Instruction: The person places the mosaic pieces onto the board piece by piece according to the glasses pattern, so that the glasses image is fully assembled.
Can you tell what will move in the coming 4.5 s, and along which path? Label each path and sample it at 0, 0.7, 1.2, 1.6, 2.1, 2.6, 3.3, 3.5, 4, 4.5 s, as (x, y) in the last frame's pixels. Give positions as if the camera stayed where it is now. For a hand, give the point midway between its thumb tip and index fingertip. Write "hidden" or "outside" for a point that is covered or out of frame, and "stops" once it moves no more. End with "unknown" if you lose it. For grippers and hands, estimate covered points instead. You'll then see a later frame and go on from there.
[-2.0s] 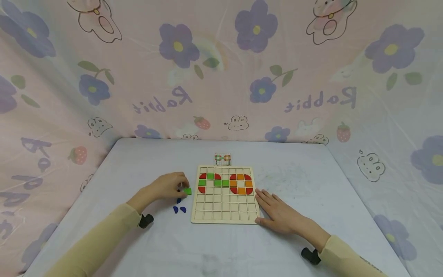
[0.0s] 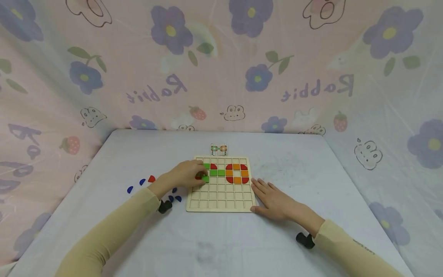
red quarter-circle tile: (152, 179) (152, 179) (152, 179) (152, 179) (164, 175) (193, 168) (214, 177) stops
left hand: (208, 181) (194, 171) (158, 173) (152, 181) (163, 177) (193, 171) (215, 179) stops

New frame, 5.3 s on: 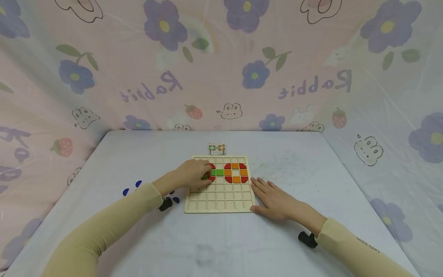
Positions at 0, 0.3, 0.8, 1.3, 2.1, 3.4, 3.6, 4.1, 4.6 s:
blue semicircle tile: (169, 184) (169, 184) (169, 184) (170, 183) (176, 177) (241, 183) (243, 184) (245, 186) (244, 187)
left hand: (211, 182) (210, 179) (184, 177) (170, 184) (178, 181) (244, 186) (247, 187) stops

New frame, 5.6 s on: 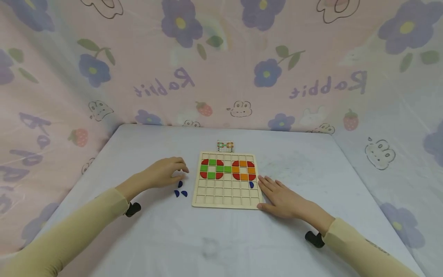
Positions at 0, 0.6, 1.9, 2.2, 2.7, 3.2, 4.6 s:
blue semicircle tile: (180, 184) (180, 184) (188, 183) (209, 178) (242, 185) (252, 191) (252, 192)
left hand: (187, 178) (180, 186) (189, 184) (209, 179) (244, 186) (254, 192) (253, 189)

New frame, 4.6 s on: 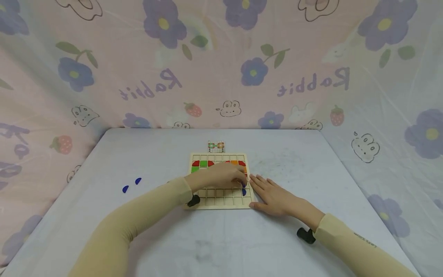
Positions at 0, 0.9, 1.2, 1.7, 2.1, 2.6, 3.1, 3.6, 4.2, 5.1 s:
blue semicircle tile: (168, 197) (168, 197) (168, 197) (167, 196) (170, 195) (195, 189) (226, 192) (238, 199) stops
left hand: (245, 188) (186, 183) (172, 193) (169, 200) (171, 199) (198, 193) (229, 196) (241, 202) (242, 204) (210, 180)

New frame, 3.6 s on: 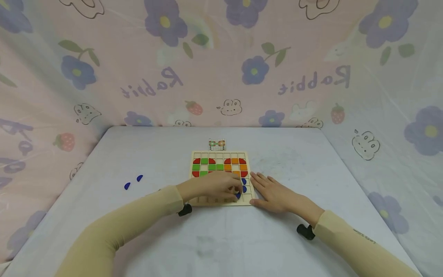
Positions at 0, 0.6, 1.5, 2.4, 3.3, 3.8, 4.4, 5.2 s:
blue semicircle tile: (177, 193) (177, 193) (177, 193) (178, 193) (177, 195) (174, 193) (190, 181) (197, 182)
left hand: (241, 198) (243, 201) (211, 177) (178, 196) (178, 199) (176, 198) (194, 185) (200, 184)

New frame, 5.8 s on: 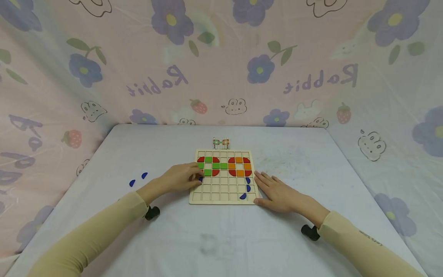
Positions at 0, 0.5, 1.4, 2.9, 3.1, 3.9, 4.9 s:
blue semicircle tile: (144, 175) (144, 175) (144, 175) (167, 170) (175, 172) (198, 185) (200, 187)
left hand: (203, 182) (197, 177) (142, 174) (168, 173) (178, 175) (200, 189) (203, 190)

